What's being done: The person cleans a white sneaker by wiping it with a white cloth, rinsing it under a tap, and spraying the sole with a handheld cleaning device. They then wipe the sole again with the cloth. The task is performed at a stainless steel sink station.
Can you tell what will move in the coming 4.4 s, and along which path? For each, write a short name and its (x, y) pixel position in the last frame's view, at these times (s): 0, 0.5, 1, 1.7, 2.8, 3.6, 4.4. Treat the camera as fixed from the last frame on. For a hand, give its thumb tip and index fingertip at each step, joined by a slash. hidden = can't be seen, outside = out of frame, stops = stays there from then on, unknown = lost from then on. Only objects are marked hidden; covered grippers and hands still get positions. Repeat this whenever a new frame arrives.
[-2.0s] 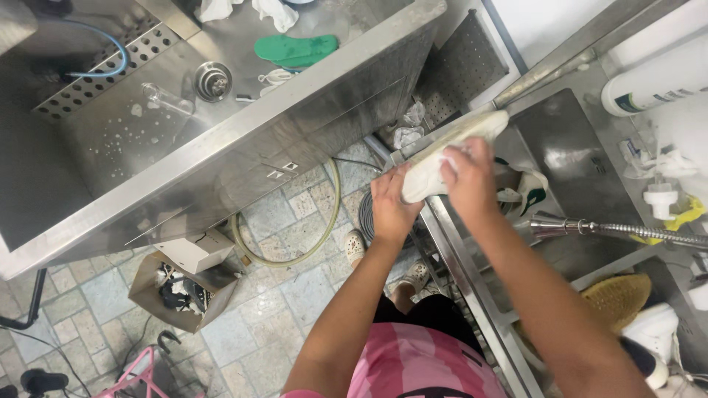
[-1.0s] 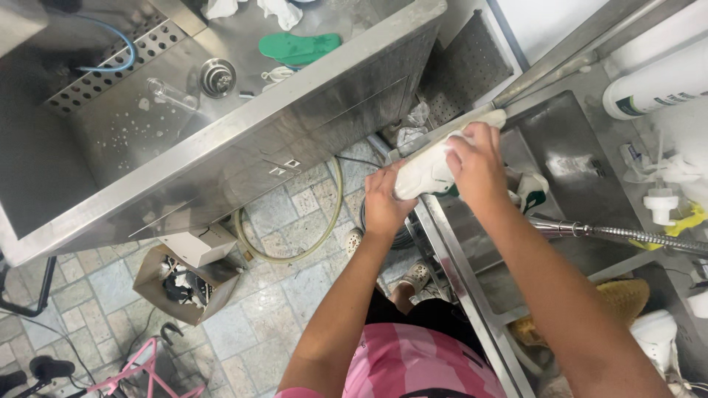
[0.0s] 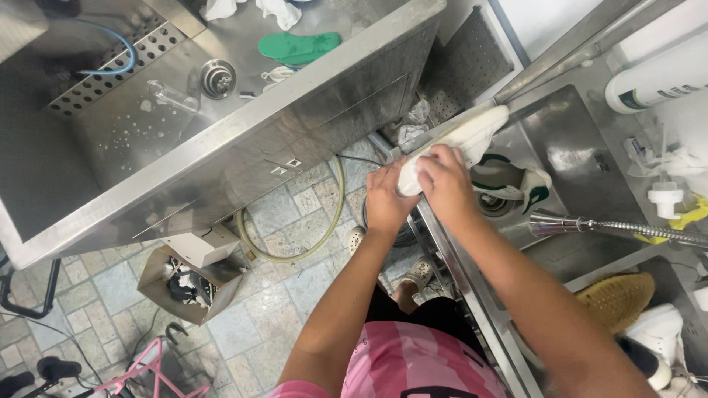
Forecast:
white sneaker with green lining: (455, 151) (445, 160) (455, 149) (456, 151) (503, 199) (460, 246) (460, 246)
small white cleaning sponge: (423, 166) (451, 145) (466, 172) (484, 207) hidden (557, 330) (608, 303)
white sneaker with patterned heel: (657, 334) (657, 334) (657, 334) (657, 334) (657, 334) (657, 334) (668, 310)
left hand: (415, 196)/(404, 157) (414, 199)/(404, 160) (416, 194)/(404, 157) (421, 195)/(404, 158) (483, 212)/(475, 191) (509, 275)/(499, 245) (467, 271)/(471, 255)
right hand: (420, 174)/(419, 162) (449, 149)/(448, 140) (429, 164)/(429, 155) (492, 209)/(486, 194) (508, 313)/(505, 310) (550, 325)/(559, 322) (598, 296)/(619, 301)

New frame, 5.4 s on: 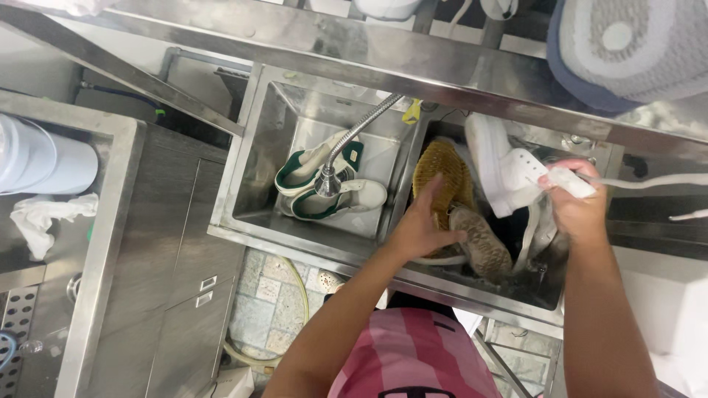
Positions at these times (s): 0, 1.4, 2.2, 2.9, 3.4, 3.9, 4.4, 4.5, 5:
small white cleaning sponge: (572, 182) (392, 287) (457, 342) (504, 381) (233, 322) (118, 354) (98, 333) stops
white sneaker with patterned heel: (509, 171) (199, 333) (178, 364) (188, 369) outside outside outside outside outside
small clear plastic bottle: (42, 344) (42, 344) (42, 344) (42, 344) (42, 344) (42, 344) (132, 351) (118, 354) outside
left hand: (462, 234)/(437, 176) (193, 342)/(210, 287) (167, 366)/(190, 308) (184, 370)/(202, 314) outside outside outside outside outside/(151, 366)
right hand: (542, 180)/(552, 171) (442, 231)/(427, 228) (514, 296)/(526, 296) (498, 333)/(506, 335) (298, 255)/(298, 242) (211, 267)/(194, 256) (176, 329)/(167, 313) (165, 327)/(158, 314) (206, 321)/(190, 297)

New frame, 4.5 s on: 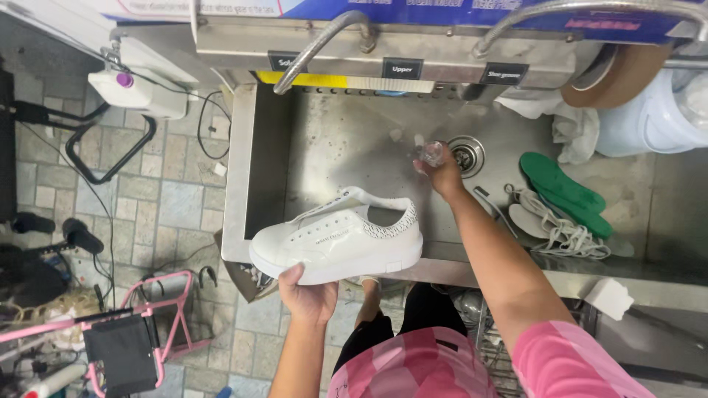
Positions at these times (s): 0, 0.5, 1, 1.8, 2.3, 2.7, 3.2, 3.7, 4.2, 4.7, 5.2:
white sneaker with patterned heel: (336, 241) (522, 280) outside outside outside outside (572, 377) (454, 264) (385, 230) (386, 222) (351, 207)
small clear plastic bottle: (429, 154) outside outside hidden hidden outside outside outside (591, 196) (549, 179) (539, 176)
left hand: (296, 269)/(306, 231) (470, 264)/(494, 242) outside outside/(620, 397) outside/(610, 396) outside/(604, 395) (545, 366)/(555, 335) (402, 268)/(430, 231) (352, 242)/(363, 219) (367, 237)/(360, 214) (340, 223)/(335, 198)
right hand: (417, 161)/(425, 146) (704, 384)/outside outside outside outside outside outside outside (576, 205)/(597, 179) (545, 187)/(562, 160) (406, 254)/(421, 203)

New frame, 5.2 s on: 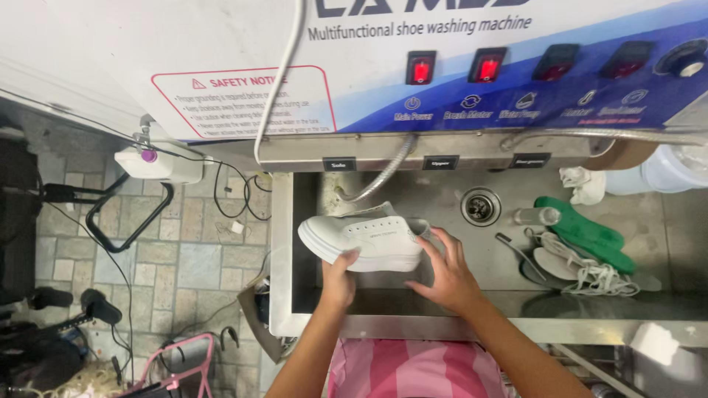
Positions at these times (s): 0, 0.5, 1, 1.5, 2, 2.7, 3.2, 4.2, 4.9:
white sneaker with patterned heel: (363, 240) (356, 242) (365, 232) (384, 222) (363, 207) (356, 209) (378, 235) (351, 198) (347, 198)
left hand: (353, 255)/(349, 231) (340, 251)/(341, 228) (321, 210)/(323, 195) (339, 178)/(358, 178) (337, 149)/(359, 147) (341, 151)/(355, 146) (337, 180)/(364, 177) (327, 144)/(347, 137) (323, 147)/(344, 140)
right hand: (411, 285)/(425, 240) (386, 276)/(401, 238) (392, 274)/(409, 235) (404, 247)/(393, 234) (378, 208)/(367, 209) (357, 218)/(354, 207) (400, 281)/(399, 244) (357, 192)/(364, 180) (356, 184)/(365, 175)

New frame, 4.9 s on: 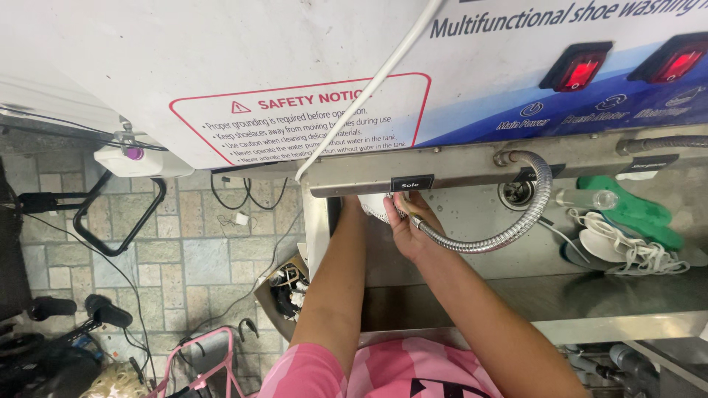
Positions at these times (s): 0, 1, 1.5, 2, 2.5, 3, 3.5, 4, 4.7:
white sneaker with patterned heel: (377, 203) (411, 240) (406, 282) (335, 319) (307, 342) outside outside (326, 327) outside
blue spray gun with white tank: hidden hidden hidden hidden hidden (216, 88) (355, 358) (496, 284) outside
left hand: (339, 145)/(361, 134) (344, 187)/(375, 170) (345, 296)/(338, 257) (363, 363)/(297, 330) (334, 377)/(267, 355) outside outside (348, 353)/(287, 323) outside
right hand: (394, 192)/(401, 179) (478, 284)/(449, 250) (480, 266)/(452, 238) (338, 273)/(325, 264) outside (160, 79)/(140, 44) (383, 393)/(373, 382) (519, 323)/(520, 311) outside

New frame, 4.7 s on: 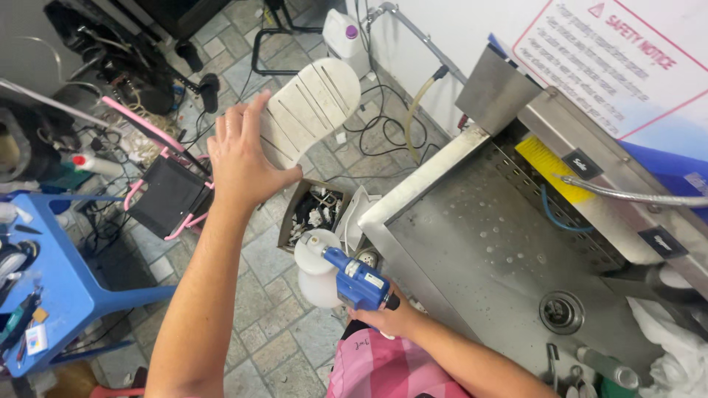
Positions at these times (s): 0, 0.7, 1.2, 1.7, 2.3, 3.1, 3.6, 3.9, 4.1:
white sneaker with patterned heel: (298, 115) (414, 207) (414, 200) (412, 200) (414, 200) (411, 196) (411, 198) stops
blue spray gun with white tank: (344, 277) (509, 314) (506, 302) (500, 297) (498, 287) (495, 294) (490, 302) stops
left hand: (295, 175)/(267, 97) (397, 238)/(413, 182) (399, 235)/(411, 176) (398, 235)/(410, 177) (399, 235)/(411, 176) (399, 239)/(406, 172) stops
right hand: (354, 312)/(349, 295) (503, 353)/(505, 350) (498, 340)/(500, 339) (494, 333)/(498, 325) (491, 324)/(495, 320) (491, 335)/(492, 333) (481, 340)/(482, 336) stops

